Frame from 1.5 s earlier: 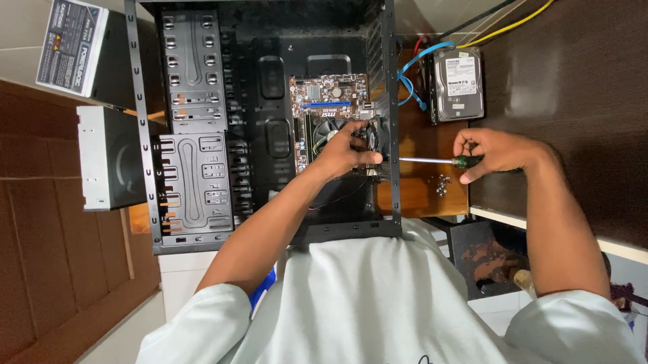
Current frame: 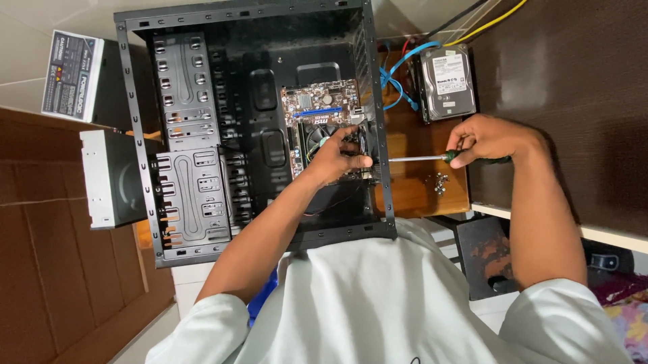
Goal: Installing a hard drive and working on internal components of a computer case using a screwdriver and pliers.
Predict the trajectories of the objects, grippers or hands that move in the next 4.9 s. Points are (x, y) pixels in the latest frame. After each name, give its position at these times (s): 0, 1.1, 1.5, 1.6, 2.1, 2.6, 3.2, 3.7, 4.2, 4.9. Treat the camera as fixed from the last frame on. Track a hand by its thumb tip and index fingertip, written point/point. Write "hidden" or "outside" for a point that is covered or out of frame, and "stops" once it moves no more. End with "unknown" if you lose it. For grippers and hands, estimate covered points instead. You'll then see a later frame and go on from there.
right hand: (453, 167)/(451, 158) (454, 170)/(454, 157) (451, 152)/(466, 169) (450, 160)/(451, 164) (453, 173)/(458, 152) (450, 158)/(458, 166) (454, 175)/(458, 155) (453, 162)/(461, 168) (459, 173)/(460, 150) (460, 156)/(464, 160)

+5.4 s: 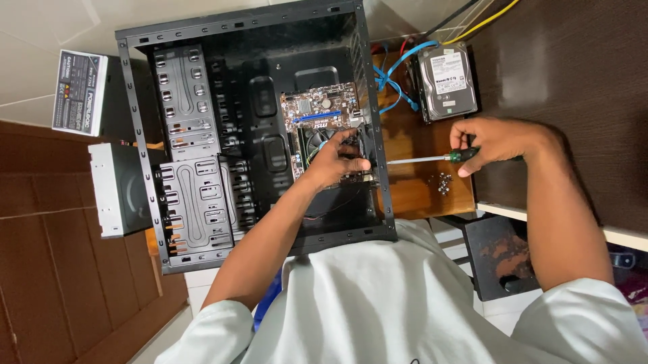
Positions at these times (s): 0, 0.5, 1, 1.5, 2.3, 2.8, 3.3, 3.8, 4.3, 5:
green-handled screwdriver: (450, 157) (447, 154) (447, 154) (447, 157) (445, 159) (445, 154) (447, 157) (458, 145) (485, 167) (469, 181)
left hand: (368, 165)/(356, 131) (369, 165)/(356, 131) (369, 165)/(356, 131) (368, 165)/(355, 131) (368, 165)/(355, 132) (367, 166)/(355, 129) (368, 166)/(355, 131) (378, 168)/(369, 115) (371, 166)/(368, 118) (373, 167)/(370, 122)
right hand: (461, 175)/(455, 153) (458, 165)/(459, 155) (447, 151)/(453, 165) (453, 175)/(456, 153) (453, 180)/(445, 155) (453, 170)/(450, 152) (453, 161)/(439, 159) (466, 148)/(454, 147) (464, 175)/(470, 172) (447, 194)/(454, 194)

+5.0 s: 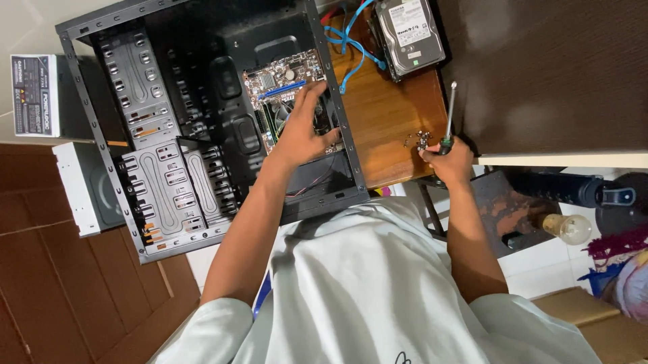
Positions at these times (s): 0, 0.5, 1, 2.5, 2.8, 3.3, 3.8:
green-handled screwdriver: (448, 136) (460, 132) (455, 124) (420, 127) (416, 126) (415, 127) (450, 100)
left hand: (338, 130)/(327, 83) (340, 127)/(317, 69) (340, 129)/(319, 74) stops
right hand: (427, 153)/(435, 152) (435, 147)/(443, 145) (437, 140)/(441, 137) (422, 139)/(425, 134) (417, 140)/(423, 132) (414, 140)/(420, 133) (421, 116)/(431, 115)

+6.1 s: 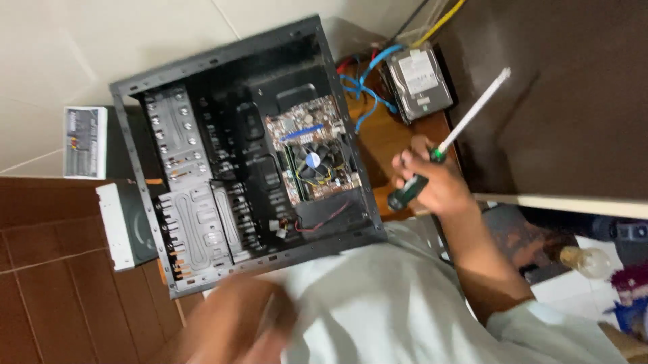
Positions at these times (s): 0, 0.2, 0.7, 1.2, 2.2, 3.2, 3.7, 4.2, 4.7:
green-handled screwdriver: (446, 145) (416, 169) (395, 180) (390, 205) (394, 221) (456, 161) (397, 209) (459, 170) (464, 170)
small metal screw: hidden (364, 184) (329, 182) (325, 188) (339, 206) (339, 196) (339, 192) hidden hidden
left hand: (315, 278)/(326, 266) (363, 209)/(358, 184) (325, 191)/(327, 180) (326, 193)/(323, 178) (350, 213)/(348, 200) (311, 169)/(324, 176) (345, 197)/(346, 176) (340, 175)/(351, 184) (401, 167)/(399, 170)
right hand: (404, 160)/(424, 164) (374, 181)/(399, 186) (378, 195)/(388, 192) (396, 213)/(388, 197) (401, 233)/(396, 218) (462, 178)/(443, 167) (405, 208)/(393, 203) (443, 186)/(453, 175) (449, 182)/(458, 178)

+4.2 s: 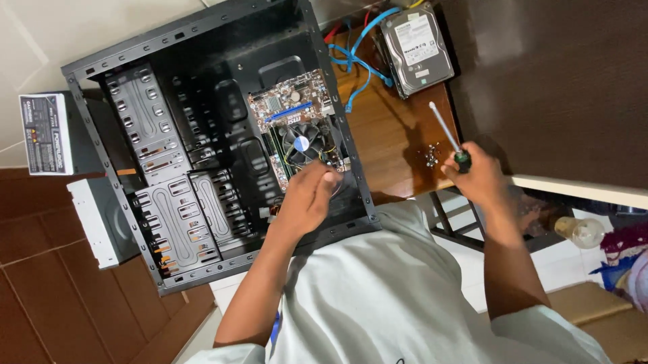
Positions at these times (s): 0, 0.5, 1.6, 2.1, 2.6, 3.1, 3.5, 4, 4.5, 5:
green-handled screwdriver: (458, 151) (462, 149) (450, 152) (449, 154) (449, 154) (433, 156) (447, 148) (448, 150) (447, 149) (475, 156)
left hand: (328, 172)/(340, 178) (396, 150)/(394, 152) (411, 125)/(414, 126) (387, 142)/(402, 137) (383, 141)/(399, 141) (383, 141)/(401, 139) (380, 140)/(400, 137) (380, 141)/(399, 138) (378, 141)/(397, 140) (402, 178)/(417, 169)
right hand: (440, 168)/(452, 157) (446, 161)/(456, 158) (436, 161)/(444, 157) (436, 164)/(451, 162) (432, 164)/(444, 165) (426, 163)/(436, 164) (433, 155)/(442, 157) (434, 162)/(452, 159) (434, 161)/(450, 154) (424, 175)/(452, 166)

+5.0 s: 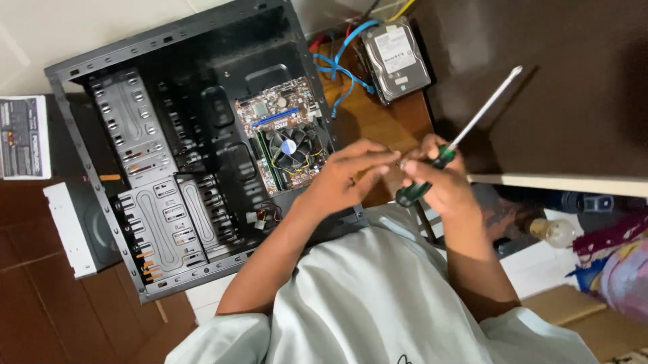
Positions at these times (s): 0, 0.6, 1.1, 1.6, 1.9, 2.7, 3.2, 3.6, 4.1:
green-handled screwdriver: (452, 148) (372, 166) (366, 193) (379, 187) (398, 171) (398, 129) (388, 122) stops
small metal screw: (401, 160) (309, 174) (300, 176) (313, 175) (338, 160) hidden hidden hidden hidden
left hand: (385, 166)/(399, 156) (311, 182)/(307, 166) (298, 179)/(296, 165) (313, 180)/(311, 168) (334, 161)/(338, 157) (346, 110)/(341, 118) (334, 113)/(332, 121) (331, 119)/(334, 119) (341, 118)/(337, 124)
right hand: (405, 167)/(432, 158) (363, 182)/(368, 170) (361, 201)/(360, 182) (379, 194)/(373, 178) (400, 180)/(395, 165) (413, 139)/(400, 124) (407, 131)/(390, 127) (399, 123)/(387, 122) (398, 124)/(395, 127)

